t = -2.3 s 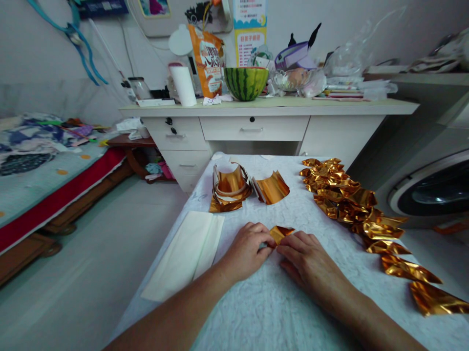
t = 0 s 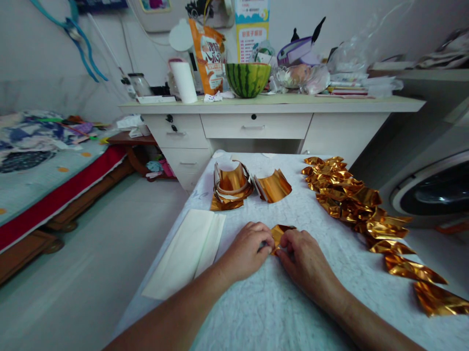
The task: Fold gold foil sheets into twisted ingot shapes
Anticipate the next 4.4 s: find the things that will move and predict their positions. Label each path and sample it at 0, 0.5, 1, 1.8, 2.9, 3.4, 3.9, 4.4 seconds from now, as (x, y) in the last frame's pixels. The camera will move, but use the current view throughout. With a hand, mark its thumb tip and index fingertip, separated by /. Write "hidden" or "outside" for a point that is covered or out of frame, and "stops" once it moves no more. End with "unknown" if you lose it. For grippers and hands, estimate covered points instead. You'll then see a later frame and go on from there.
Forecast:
folded gold foil sheet: (278, 236) (278, 236) (278, 239) (284, 240) (287, 239) (278, 248) stops
left hand: (269, 248)/(276, 252) (272, 250)/(275, 250) (270, 250)/(275, 250) (267, 250)/(277, 252) (268, 237)/(273, 238) (263, 235)/(271, 239) (266, 240)/(274, 245) (269, 249)/(280, 253)
right hand: (281, 250)/(282, 250) (281, 251)/(281, 252) (286, 250)/(279, 239) (297, 231)/(292, 237) (297, 232)/(301, 235) (290, 249)/(286, 251) (293, 258)/(287, 263) (304, 273)/(286, 268)

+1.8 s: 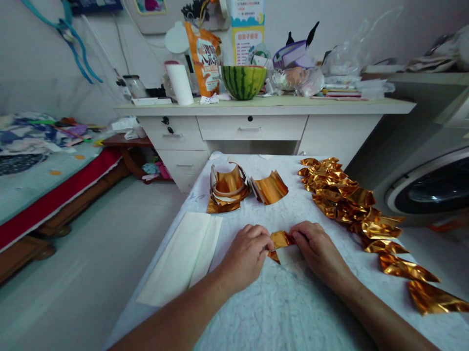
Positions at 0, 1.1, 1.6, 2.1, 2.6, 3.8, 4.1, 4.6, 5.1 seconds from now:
folded gold foil sheet: (281, 242) (283, 240) (274, 250) (274, 252) (274, 252) (279, 251) stops
left hand: (264, 252)/(274, 253) (264, 239)/(270, 240) (260, 237)/(268, 241) (262, 242)/(270, 247) (266, 251)/(277, 255) (277, 269)/(278, 270) (275, 266)/(277, 271) (272, 265)/(277, 268) (271, 265)/(275, 268)
right hand: (293, 233)/(289, 239) (293, 234)/(297, 236) (286, 251)/(283, 253) (289, 259)/(283, 264) (300, 275)/(283, 270) (294, 267)/(285, 269) (293, 260)/(284, 268) (288, 265)/(283, 266) (287, 264)/(283, 265)

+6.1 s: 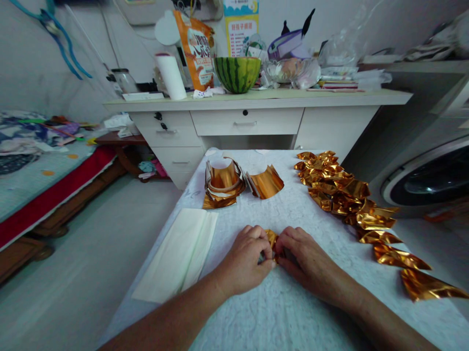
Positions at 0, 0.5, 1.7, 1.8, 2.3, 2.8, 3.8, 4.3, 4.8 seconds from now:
left hand: (271, 262)/(270, 264) (269, 263)/(270, 262) (267, 260)/(272, 256) (267, 260)/(272, 256) (262, 261)/(271, 257) (260, 248)/(265, 245) (256, 243)/(262, 245) (256, 244)/(263, 249) (251, 255)/(263, 251)
right hand: (280, 256)/(278, 259) (280, 256)/(278, 259) (282, 258)/(275, 253) (283, 258)/(276, 253) (290, 260)/(279, 257) (282, 257)/(279, 261) (294, 250)/(289, 254) (294, 258)/(284, 258) (282, 257)/(285, 264)

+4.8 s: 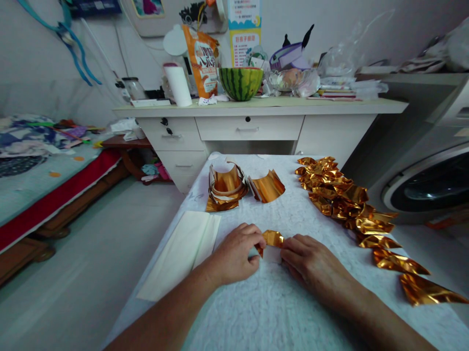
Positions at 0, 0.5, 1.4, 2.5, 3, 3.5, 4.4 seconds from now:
left hand: (253, 257)/(264, 254) (263, 249)/(265, 254) (266, 255)/(267, 256) (264, 251)/(261, 257) (263, 248)/(258, 255) (260, 247)/(255, 255) (259, 248)/(256, 246)
right hand: (284, 260)/(287, 267) (289, 256)/(286, 260) (285, 253)/(282, 258) (286, 248)/(286, 257) (285, 246)/(288, 256) (284, 244)/(289, 254) (282, 243)/(288, 251)

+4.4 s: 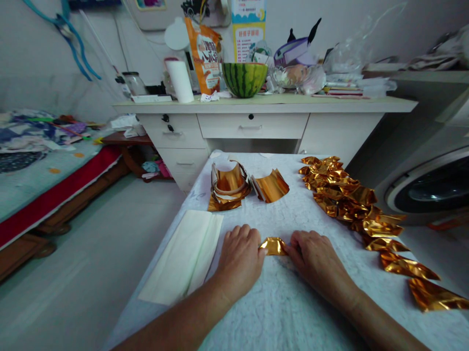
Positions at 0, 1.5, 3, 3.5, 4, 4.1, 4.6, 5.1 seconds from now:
left hand: (262, 249)/(259, 247) (267, 246)/(265, 257) (257, 252)/(268, 250) (254, 252)/(268, 250) (254, 252)/(268, 250) (254, 252)/(269, 251) (263, 259)/(269, 249) (264, 247)/(270, 245)
right hand: (286, 244)/(292, 252) (286, 242)/(287, 252) (280, 249)/(279, 250) (294, 246)/(286, 245) (305, 248)/(292, 242) (307, 245)/(297, 242) (290, 251)/(284, 249) (294, 247)/(289, 253)

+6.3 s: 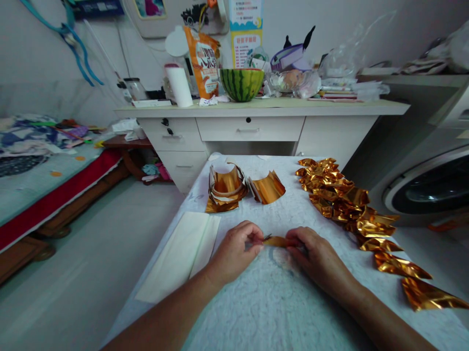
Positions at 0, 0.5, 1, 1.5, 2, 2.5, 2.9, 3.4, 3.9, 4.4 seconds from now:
left hand: (259, 246)/(263, 241) (259, 252)/(266, 248) (261, 255)/(267, 255) (261, 252)/(262, 255) (262, 247)/(260, 252) (259, 244)/(259, 250) (261, 244)/(258, 248) (260, 243)/(258, 246) (260, 243)/(257, 248) (262, 247)/(260, 250)
right hand: (292, 247)/(286, 243) (295, 248)/(287, 251) (295, 251)/(284, 248) (288, 246)/(285, 252) (289, 245)/(284, 251) (282, 242)/(282, 247) (281, 241)/(282, 247) (281, 241)/(281, 243) (269, 247)/(269, 240) (268, 245)/(268, 247)

